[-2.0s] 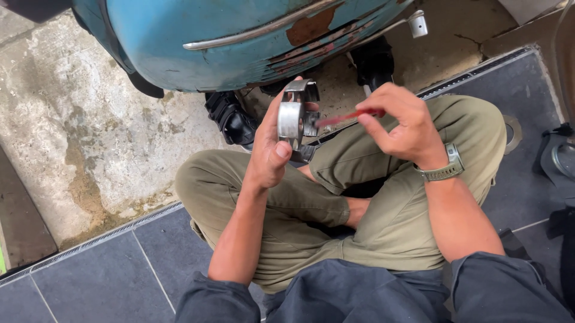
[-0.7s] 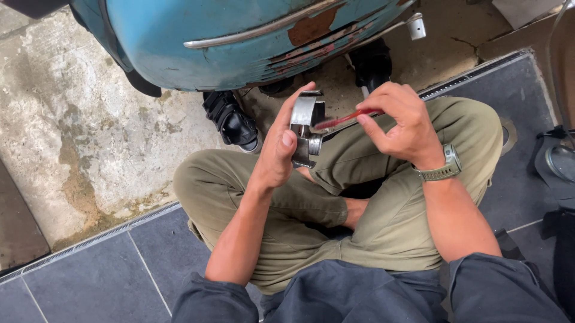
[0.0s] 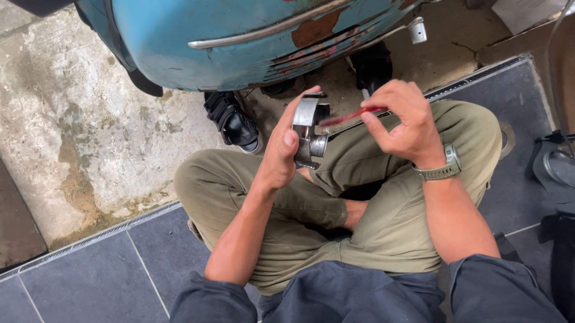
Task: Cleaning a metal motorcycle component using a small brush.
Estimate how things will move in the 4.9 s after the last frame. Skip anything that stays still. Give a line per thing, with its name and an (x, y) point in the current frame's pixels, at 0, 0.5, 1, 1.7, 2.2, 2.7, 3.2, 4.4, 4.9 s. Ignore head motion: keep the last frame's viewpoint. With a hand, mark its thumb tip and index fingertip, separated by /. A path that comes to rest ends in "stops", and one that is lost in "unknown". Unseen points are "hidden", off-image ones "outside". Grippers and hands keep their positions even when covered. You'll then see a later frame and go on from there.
red toothbrush: (352, 115) (361, 101) (348, 111) (347, 108) (349, 108) (349, 106) (353, 103) (352, 107) (352, 108)
left hand: (294, 131)/(314, 82) (269, 113)/(309, 107) (284, 123)/(312, 93) (290, 116)/(312, 91) (297, 120)/(313, 88) (310, 135)/(313, 89) (304, 131)/(306, 82) (297, 133)/(309, 77) (303, 137)/(314, 85)
right hand: (361, 112)/(362, 107) (374, 99)/(369, 94) (363, 107)/(361, 101) (363, 105)/(361, 99) (363, 104)/(360, 99) (365, 102)/(363, 95) (368, 100)/(365, 92) (364, 108)/(359, 101) (366, 106)/(362, 100)

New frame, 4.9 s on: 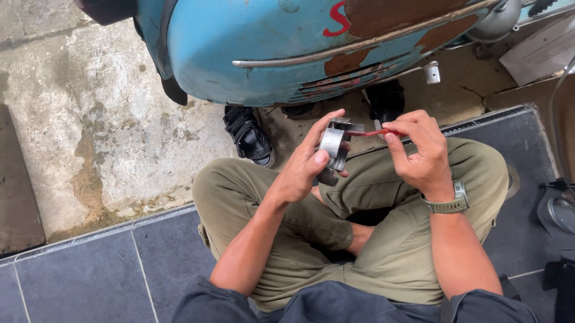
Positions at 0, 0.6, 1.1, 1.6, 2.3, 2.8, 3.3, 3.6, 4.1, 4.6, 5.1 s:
silver metal clutch basket: (334, 150) (331, 148) (330, 151) (330, 146) (326, 148) (326, 145) (323, 143) (330, 149) (328, 148) stops
left hand: (328, 153)/(341, 108) (322, 146)/(337, 106) (316, 152)/(339, 107) (315, 145)/(337, 105) (310, 147)/(335, 108) (314, 145)/(334, 106) (303, 140)/(328, 103) (326, 150)/(336, 107) (318, 151)/(332, 110) (314, 152)/(340, 115) (312, 160)/(338, 115)

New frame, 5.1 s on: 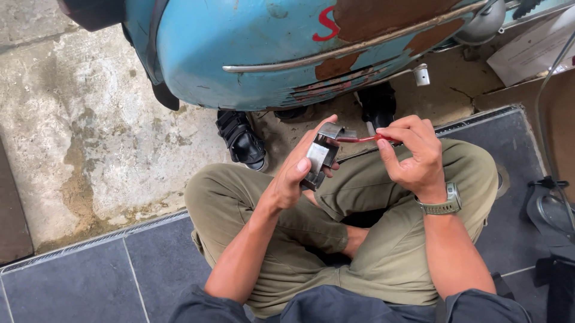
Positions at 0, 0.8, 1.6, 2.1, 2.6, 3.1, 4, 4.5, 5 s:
silver metal clutch basket: (322, 155) (323, 153) (323, 152) (322, 154) (322, 158) (324, 163) (308, 154) stops
red toothbrush: (367, 139) (364, 139) (361, 142) (364, 141) (364, 151) (372, 157) (347, 131) stops
left hand: (307, 163)/(332, 117) (311, 158)/(327, 111) (308, 153)/(327, 108) (307, 155)/(330, 109) (301, 161)/(328, 117) (306, 166)/(338, 130) (279, 150)/(317, 128) (276, 153)/(315, 129) (278, 156)/(317, 130)
right hand: (379, 139)/(376, 133) (377, 140)/(374, 134) (373, 142)/(370, 136) (373, 142)/(371, 136) (373, 155)/(369, 148) (377, 160)/(372, 147) (360, 133)/(353, 130) (356, 140)/(350, 133) (361, 133)/(356, 127)

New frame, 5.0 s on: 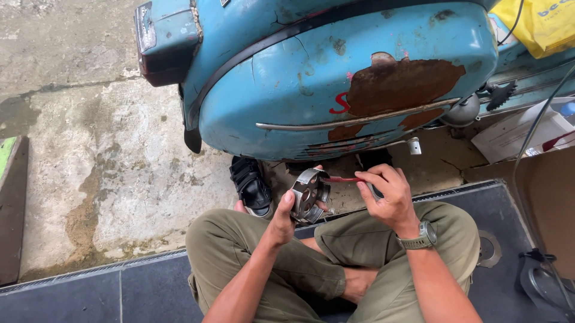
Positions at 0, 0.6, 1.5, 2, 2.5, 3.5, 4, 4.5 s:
left hand: (285, 191)/(321, 174) (286, 188)/(322, 174) (281, 192)/(317, 165) (284, 184)/(325, 165) (310, 197)/(321, 159) (311, 199)/(321, 161) (308, 205)/(321, 164) (305, 200)/(317, 162)

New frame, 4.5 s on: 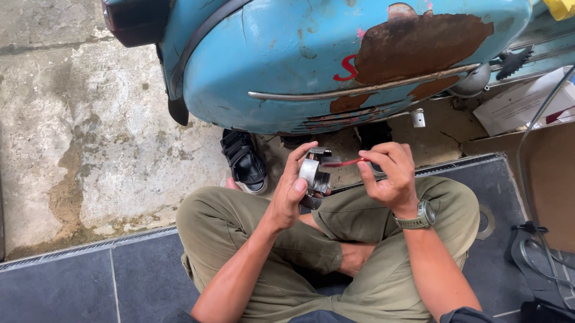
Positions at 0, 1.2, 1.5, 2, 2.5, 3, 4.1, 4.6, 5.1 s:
silver metal clutch basket: (314, 177) (318, 172) (317, 169) (321, 163) (318, 163) stops
red toothbrush: (349, 162) (367, 150) (373, 145) (359, 166) (362, 162) (356, 168) (345, 181) (356, 171) (341, 183)
left hand: (304, 184)/(314, 142) (309, 180)/(314, 141) (304, 176)/(312, 141) (326, 188)/(298, 132) (332, 188)/(302, 132) (335, 188)/(303, 132) (333, 186)/(301, 129) stops
right hand: (358, 162)/(359, 153) (376, 151)/(376, 144) (381, 147)/(379, 140) (363, 165)/(361, 157) (369, 161)/(368, 155) (365, 167)/(363, 161) (354, 178)/(353, 171) (368, 169)/(364, 161) (354, 180)/(351, 172)

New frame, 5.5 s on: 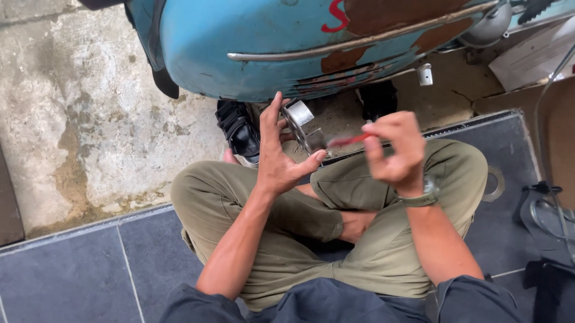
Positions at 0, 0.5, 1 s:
red toothbrush: (355, 139) (337, 152) (348, 135)
left hand: (325, 154)/(278, 94) (329, 158)/(285, 99) (297, 140)/(276, 98)
right hand: (368, 137)/(364, 127) (352, 147)/(350, 136) (361, 133)/(353, 124)

